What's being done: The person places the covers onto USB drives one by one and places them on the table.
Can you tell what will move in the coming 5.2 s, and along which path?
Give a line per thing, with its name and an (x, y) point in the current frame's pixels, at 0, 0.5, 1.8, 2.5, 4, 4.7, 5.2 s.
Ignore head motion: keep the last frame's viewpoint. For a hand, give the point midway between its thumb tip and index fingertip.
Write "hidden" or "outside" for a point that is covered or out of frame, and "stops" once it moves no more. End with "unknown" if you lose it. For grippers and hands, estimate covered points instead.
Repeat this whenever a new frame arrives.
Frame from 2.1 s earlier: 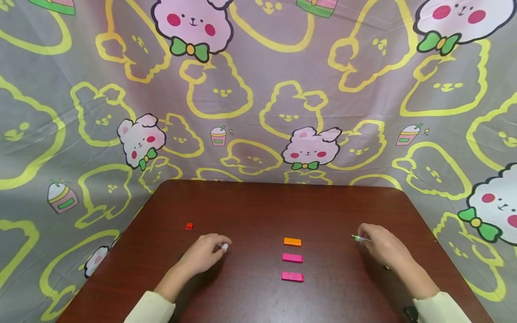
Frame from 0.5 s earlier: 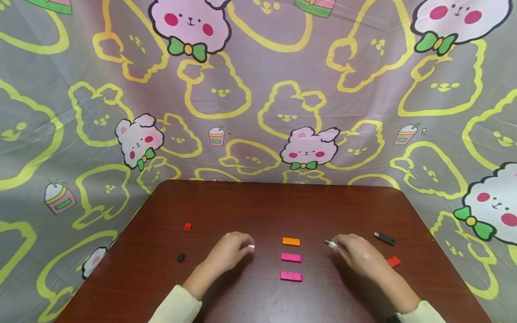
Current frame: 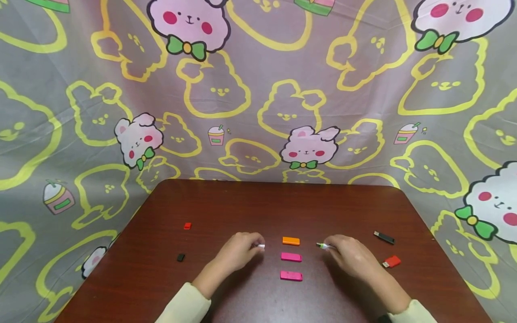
white USB drive: (326, 246) (317, 247) (304, 250) (299, 250) (295, 250) (296, 243) (294, 238)
white USB cap: (261, 246) (270, 246) (283, 249) (285, 249) (287, 250) (288, 243) (285, 236)
left hand: (263, 248) (272, 249) (284, 252) (287, 252) (290, 254) (289, 246) (286, 239)
right hand: (325, 251) (318, 251) (304, 253) (300, 253) (296, 253) (295, 248) (295, 240)

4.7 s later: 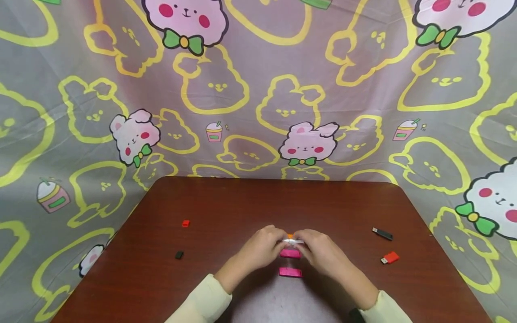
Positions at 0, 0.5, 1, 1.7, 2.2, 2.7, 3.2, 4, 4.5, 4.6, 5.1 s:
white USB drive: (296, 241) (294, 236) (293, 229) stops
white USB cap: (287, 240) (284, 234) (286, 228) stops
left hand: (288, 244) (285, 237) (277, 232) (268, 249) (264, 251) (254, 252) (230, 253) (207, 257) (195, 257) (194, 257) (187, 258)
right hand: (294, 245) (294, 238) (296, 232) (295, 228) (295, 228) (300, 229) (326, 229) (348, 233) (363, 234) (365, 235) (375, 237)

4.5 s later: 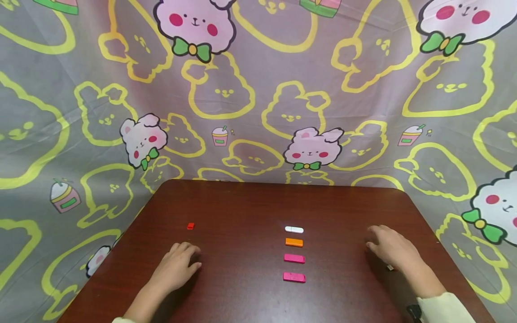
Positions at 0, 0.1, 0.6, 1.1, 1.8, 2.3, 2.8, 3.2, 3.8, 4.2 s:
black USB drive: (388, 239) (388, 239) (388, 239) (386, 238) (387, 237) (386, 236) (374, 232) (359, 240) (345, 249) (332, 253)
black USB cap: (184, 257) (184, 257) (184, 257) (184, 257) (184, 256) (183, 255) (197, 250) (216, 247) (236, 249) (251, 249)
left hand: (200, 259) (199, 260) (192, 260) (187, 261) (185, 258) (184, 259) (201, 254) (219, 250) (239, 253) (255, 252)
right hand: (368, 239) (370, 240) (380, 243) (385, 242) (388, 242) (389, 241) (373, 236) (357, 243) (343, 254) (330, 257)

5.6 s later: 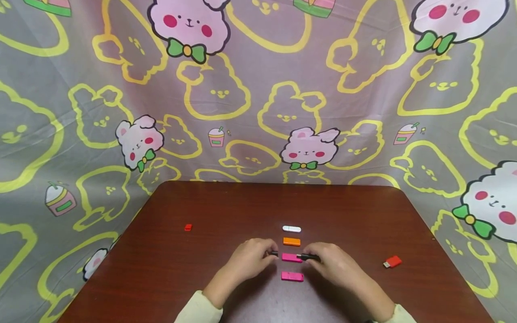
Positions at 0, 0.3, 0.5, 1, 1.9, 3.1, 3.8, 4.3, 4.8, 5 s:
black USB drive: (307, 257) (304, 257) (301, 257) (301, 256) (299, 258) (298, 273) (295, 286) (294, 295) stops
black USB cap: (273, 253) (276, 254) (278, 255) (282, 255) (287, 256) (287, 271) (287, 285) (286, 293) stops
left hand: (277, 256) (280, 257) (282, 257) (286, 258) (291, 259) (290, 274) (287, 288) (285, 297) stops
right hand: (305, 260) (300, 261) (298, 260) (297, 260) (296, 261) (295, 276) (301, 292) (300, 301) stops

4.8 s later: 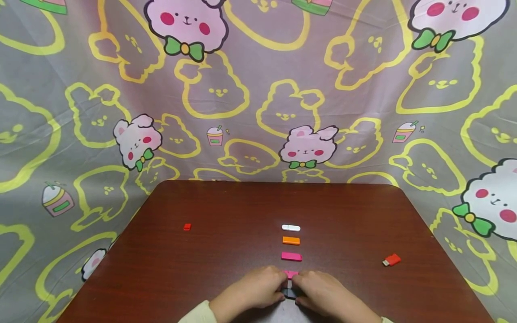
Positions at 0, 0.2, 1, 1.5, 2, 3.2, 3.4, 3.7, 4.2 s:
left hand: (283, 296) (282, 295) (274, 285) (237, 256) (224, 250) (197, 231) (194, 229) (192, 229) (190, 228)
right hand: (297, 298) (296, 298) (305, 289) (343, 267) (357, 263) (382, 262) (382, 262) (385, 262) (387, 263)

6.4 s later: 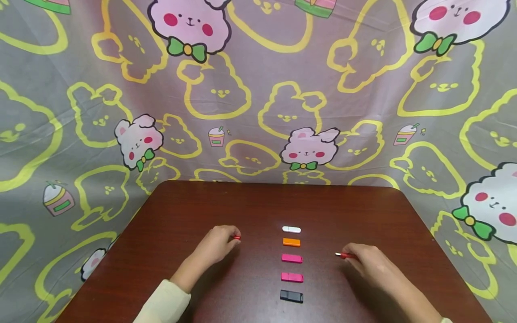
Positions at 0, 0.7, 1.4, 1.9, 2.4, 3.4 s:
red USB drive: (344, 256) (324, 255) (315, 254) (305, 254) (299, 253) (297, 252)
red USB cap: (237, 238) (255, 241) (268, 245) (279, 249) (286, 252) (290, 251)
left hand: (239, 242) (257, 244) (270, 249) (282, 253) (290, 255) (294, 253)
right hand: (345, 261) (324, 261) (316, 261) (304, 260) (299, 259) (295, 255)

